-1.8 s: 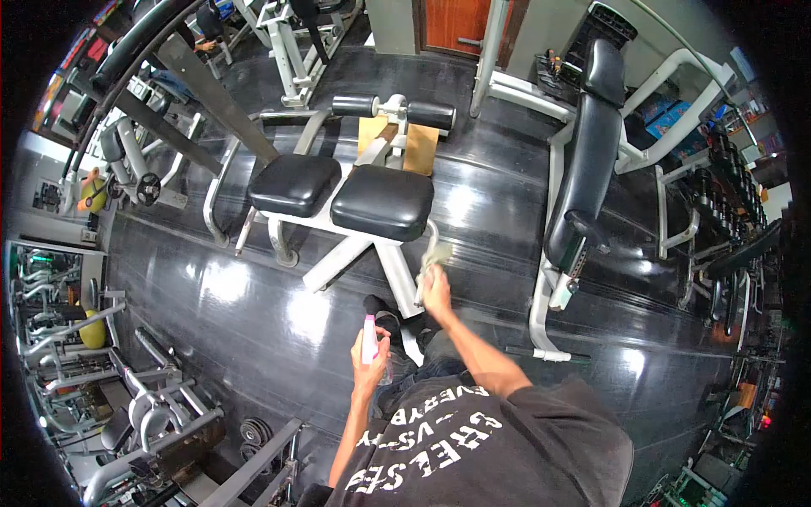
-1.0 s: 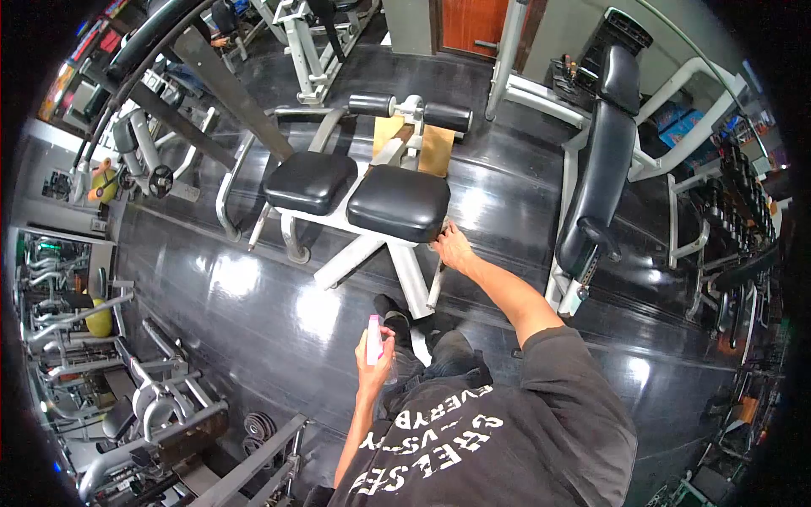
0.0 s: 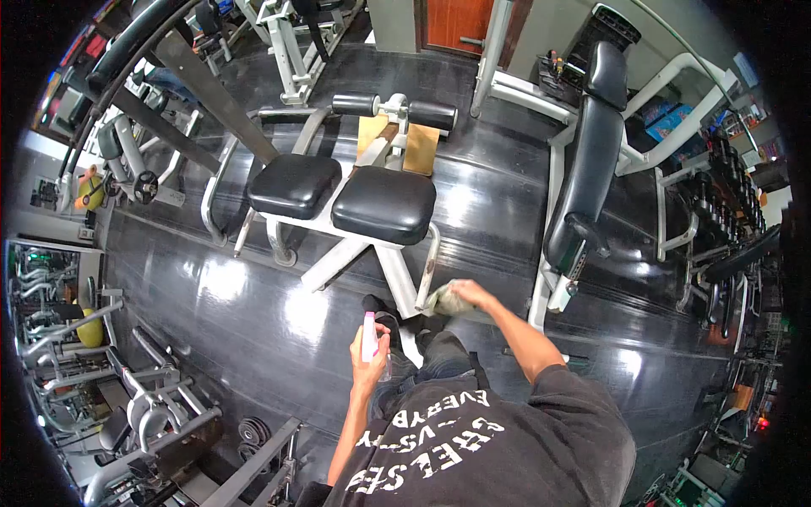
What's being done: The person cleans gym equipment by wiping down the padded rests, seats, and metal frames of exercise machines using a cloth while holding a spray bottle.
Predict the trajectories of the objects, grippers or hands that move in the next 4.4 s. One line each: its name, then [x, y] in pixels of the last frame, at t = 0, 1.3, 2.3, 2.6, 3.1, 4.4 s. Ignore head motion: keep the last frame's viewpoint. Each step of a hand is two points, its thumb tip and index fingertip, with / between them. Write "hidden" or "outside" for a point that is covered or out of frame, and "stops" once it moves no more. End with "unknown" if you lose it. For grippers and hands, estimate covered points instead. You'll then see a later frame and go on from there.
beige cleaning cloth: [446, 300] [431, 311] [419, 303] [441, 291] [428, 267] [435, 289]
right hand: [451, 284]/[446, 286] [435, 290]/[426, 291] [433, 295]/[433, 281] [443, 293]/[439, 275] [449, 270]/[444, 258] [450, 267]/[443, 261]

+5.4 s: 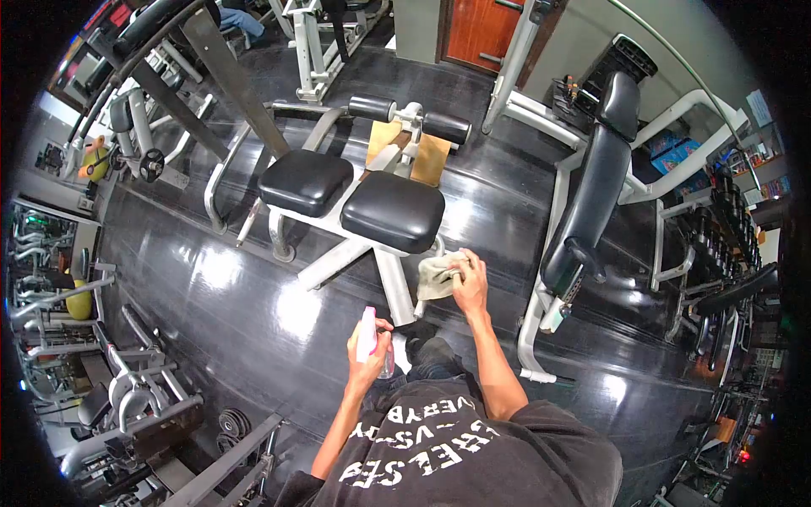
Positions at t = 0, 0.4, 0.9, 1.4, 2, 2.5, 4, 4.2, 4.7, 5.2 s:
pink spray bottle: [374, 342] [379, 343] [376, 345] [374, 346] [375, 351] [382, 343] [247, 396] [219, 392] [157, 337] [103, 270]
beige cleaning cloth: [438, 275] [430, 266] [454, 249] [423, 293] [443, 248] [423, 314] [222, 355] [209, 354] [180, 274] [150, 214]
right hand: [458, 271]/[453, 265] [424, 271]/[435, 258] [455, 241]/[467, 231] [435, 302]/[423, 289] [446, 255]/[438, 241] [422, 328]/[409, 319] [228, 356]/[221, 344] [214, 346]/[205, 333] [183, 258]/[180, 259] [150, 205]/[155, 202]

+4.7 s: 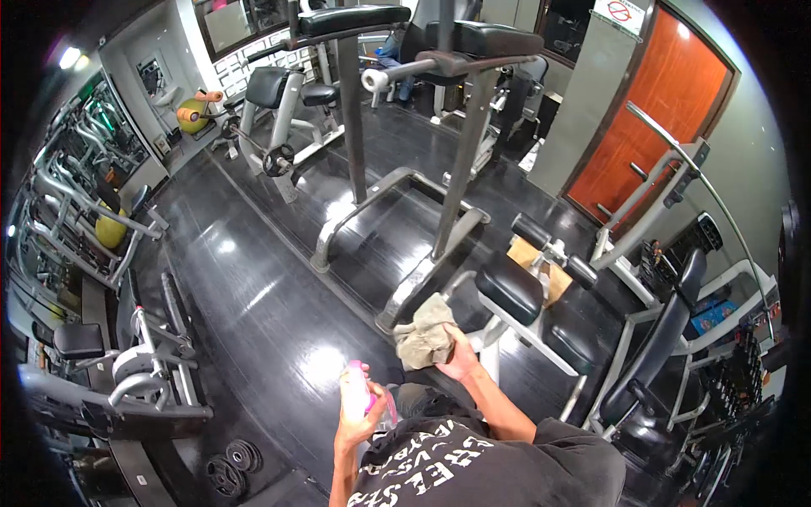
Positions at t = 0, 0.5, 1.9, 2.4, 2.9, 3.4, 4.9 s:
pink spray bottle: [366, 395] [284, 261] [372, 84] [421, 41] [445, 47] [427, 51] [434, 32]
beige cleaning cloth: [424, 333] [383, 238] [416, 118] [428, 109] [431, 113] [424, 111] [513, 23]
left hand: [386, 397]/[369, 373] [290, 255]/[293, 243] [380, 86]/[387, 78] [432, 41]/[439, 32] [452, 46]/[455, 46] [427, 53]/[433, 50] [430, 34]/[439, 35]
right hand: [446, 320]/[427, 316] [398, 231]/[390, 228] [426, 115]/[425, 115] [437, 106]/[442, 108] [438, 110]/[447, 116] [425, 109]/[436, 115] [499, 26]/[504, 23]

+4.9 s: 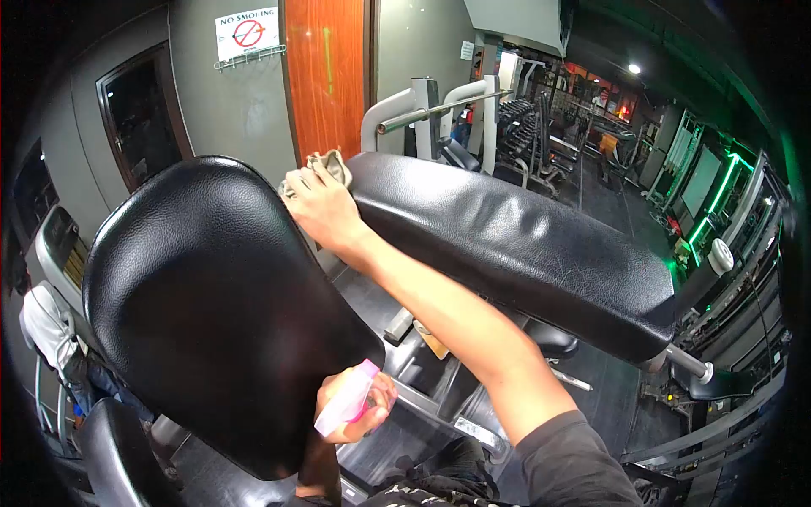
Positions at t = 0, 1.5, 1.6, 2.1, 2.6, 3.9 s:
pink spray bottle: [355, 398] [348, 384] [347, 387] [349, 389] [354, 393] [355, 366]
beige cleaning cloth: [319, 174] [553, 300] [500, 263] [338, 189] [506, 277] [400, 211]
left hand: [388, 410]/[383, 385] [375, 386]/[368, 358] [374, 391]/[365, 363] [375, 394]/[366, 365] [372, 396]/[364, 361] [370, 377]/[364, 341]
right hand: [293, 207]/[290, 191] [518, 317]/[505, 290] [466, 289]/[445, 261] [320, 232]/[323, 223] [498, 332]/[496, 317] [373, 230]/[372, 217]

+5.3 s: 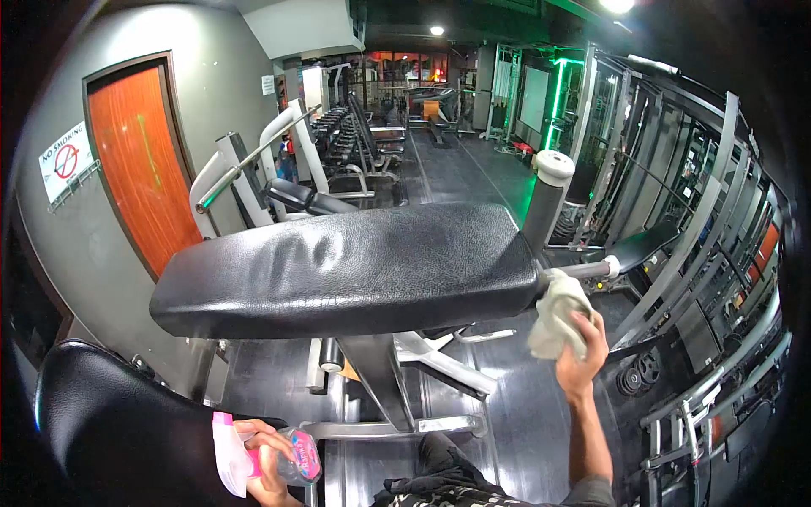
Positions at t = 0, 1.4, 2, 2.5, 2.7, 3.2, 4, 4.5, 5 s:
pink spray bottle: [264, 455] [256, 434] [220, 434] [221, 441] [220, 442] [214, 442] [231, 444] stops
beige cleaning cloth: [559, 316] [474, 333] [238, 296] [161, 269] [151, 280] [137, 264] [148, 237] [188, 274] [180, 287]
left hand: [267, 445]/[247, 417] [264, 413]/[239, 392] [242, 422]/[219, 398] [235, 427]/[218, 407] [237, 429]/[217, 409] [231, 429]/[211, 406] [251, 434]/[230, 411] stops
right hand: [562, 338]/[562, 319] [511, 326]/[479, 278] [220, 244]/[208, 238] [151, 291]/[151, 266] [156, 292]/[154, 270] [145, 246]/[134, 237] [167, 231]/[147, 222] [188, 248]/[166, 259] [166, 274]/[171, 239]

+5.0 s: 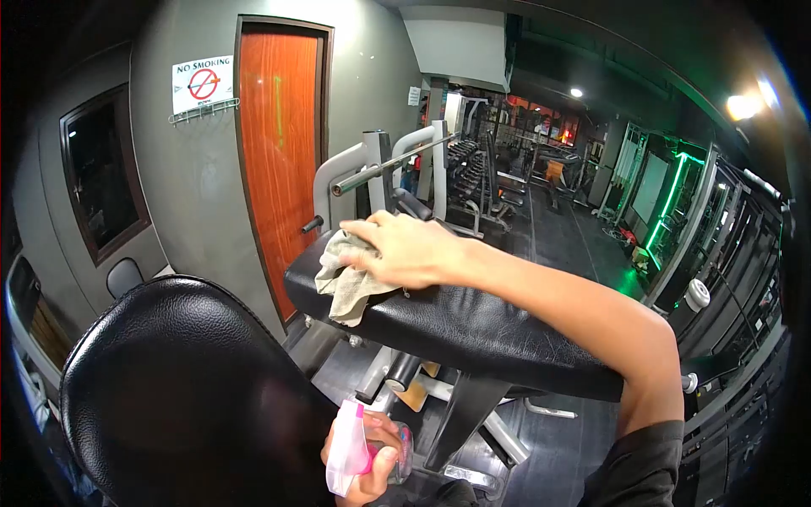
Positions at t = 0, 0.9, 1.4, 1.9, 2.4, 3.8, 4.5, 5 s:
pink spray bottle: [362, 447] [366, 451] [367, 445] [367, 448] [365, 448] [367, 458] [372, 459] [385, 459]
beige cleaning cloth: [351, 274] [347, 288] [343, 242] [458, 279] [408, 249] [544, 346] [494, 340] [434, 246]
left hand: [392, 447]/[372, 414] [397, 445]/[380, 424] [399, 443]/[384, 421] [399, 445]/[387, 421] [398, 444]/[385, 423] [392, 451]/[380, 423] [395, 453]/[384, 422] [414, 454]/[402, 428]
right hand: [346, 256]/[352, 220] [377, 291]/[343, 283] [348, 245]/[343, 225] [476, 277]/[448, 267] [419, 261]/[409, 245] [581, 342]/[536, 343] [525, 353]/[498, 337] [449, 257]/[446, 245]

